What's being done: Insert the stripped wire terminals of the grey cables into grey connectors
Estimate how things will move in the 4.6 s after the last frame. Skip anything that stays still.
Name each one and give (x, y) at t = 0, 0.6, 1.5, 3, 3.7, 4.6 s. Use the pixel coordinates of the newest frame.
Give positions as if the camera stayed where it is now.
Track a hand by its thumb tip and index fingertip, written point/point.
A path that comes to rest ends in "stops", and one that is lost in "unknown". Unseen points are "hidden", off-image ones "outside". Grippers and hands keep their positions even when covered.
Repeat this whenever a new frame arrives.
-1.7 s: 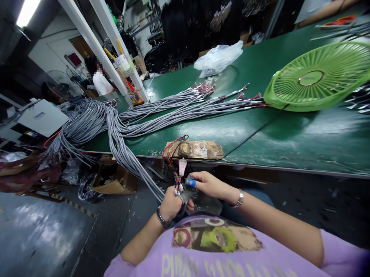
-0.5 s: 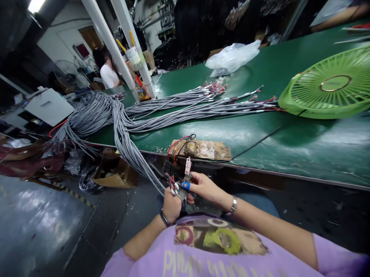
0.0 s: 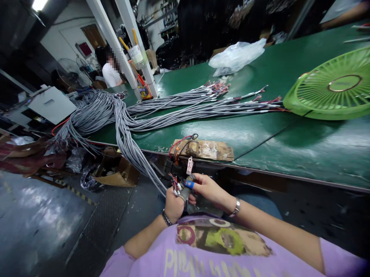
left hand: (191, 187)/(193, 195) (187, 185)/(191, 193) (183, 182)/(185, 188) (188, 182)/(190, 187) (189, 179)/(191, 183) (187, 175)/(190, 179)
right hand: (185, 183)/(190, 186) (186, 181)/(189, 184) (188, 184)/(192, 186) (192, 162)/(189, 167) (192, 158)/(187, 163) (194, 159)/(185, 167)

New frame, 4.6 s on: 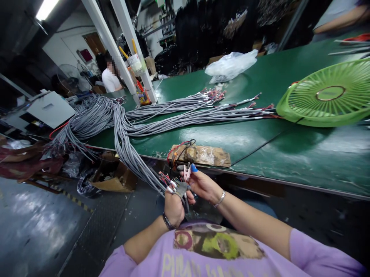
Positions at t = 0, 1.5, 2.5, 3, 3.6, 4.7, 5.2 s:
bundle of grey cables: (133, 161) (133, 161) (132, 162) (131, 161) (132, 161) (136, 171) (133, 170)
left hand: (184, 182)/(188, 185) (184, 183)/(186, 188) (186, 193)/(186, 195) (184, 186)/(184, 185) (185, 189)/(185, 188) (196, 205)/(201, 201) (183, 197)/(180, 184)
right hand: (191, 165)/(183, 172) (189, 163)/(185, 168) (187, 186)/(189, 191) unknown

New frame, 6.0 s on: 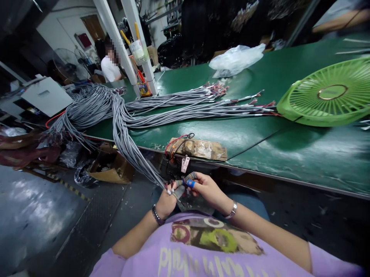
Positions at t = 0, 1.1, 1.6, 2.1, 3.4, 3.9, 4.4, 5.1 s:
left hand: (186, 185)/(189, 186) (184, 185)/(184, 194) (181, 182)/(183, 191) (179, 182)/(181, 189) (183, 177)/(183, 183) (184, 178)/(183, 185) (183, 183)/(183, 188) (186, 179)/(185, 186)
right hand: (186, 182)/(187, 183) (181, 181)/(182, 184) (182, 178)/(185, 184) (183, 180)/(187, 185) (189, 157)/(182, 166) (189, 157)/(182, 164) (187, 160)/(183, 165) (186, 158)/(182, 161)

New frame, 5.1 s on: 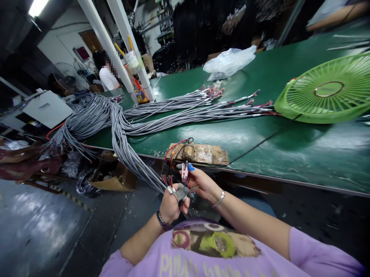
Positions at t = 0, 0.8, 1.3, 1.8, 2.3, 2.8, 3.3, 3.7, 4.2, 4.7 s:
left hand: (187, 187)/(187, 195) (186, 190)/(186, 198) (185, 185)/(186, 192) (185, 189)/(186, 197) (183, 186)/(186, 191) (184, 189)/(184, 194) (182, 185)/(186, 191) (183, 186)/(185, 191) (178, 187)/(182, 193) (182, 184)/(185, 191)

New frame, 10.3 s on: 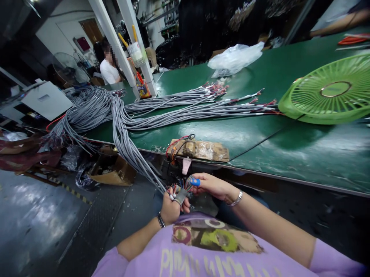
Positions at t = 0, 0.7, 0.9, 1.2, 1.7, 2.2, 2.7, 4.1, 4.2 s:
left hand: (186, 189)/(186, 201) (187, 187)/(188, 195) (191, 191)/(191, 201) (181, 189)/(184, 195) (181, 187)/(182, 195) (180, 186)/(183, 195) (177, 186)/(181, 195) stops
right hand: (190, 183)/(191, 187) (190, 184)/(191, 188) (185, 187)/(188, 190) (180, 187)/(182, 189) (177, 186)/(179, 188) (178, 183)/(182, 187) (186, 177)/(185, 183) (180, 183)/(184, 186) (182, 182)/(185, 184)

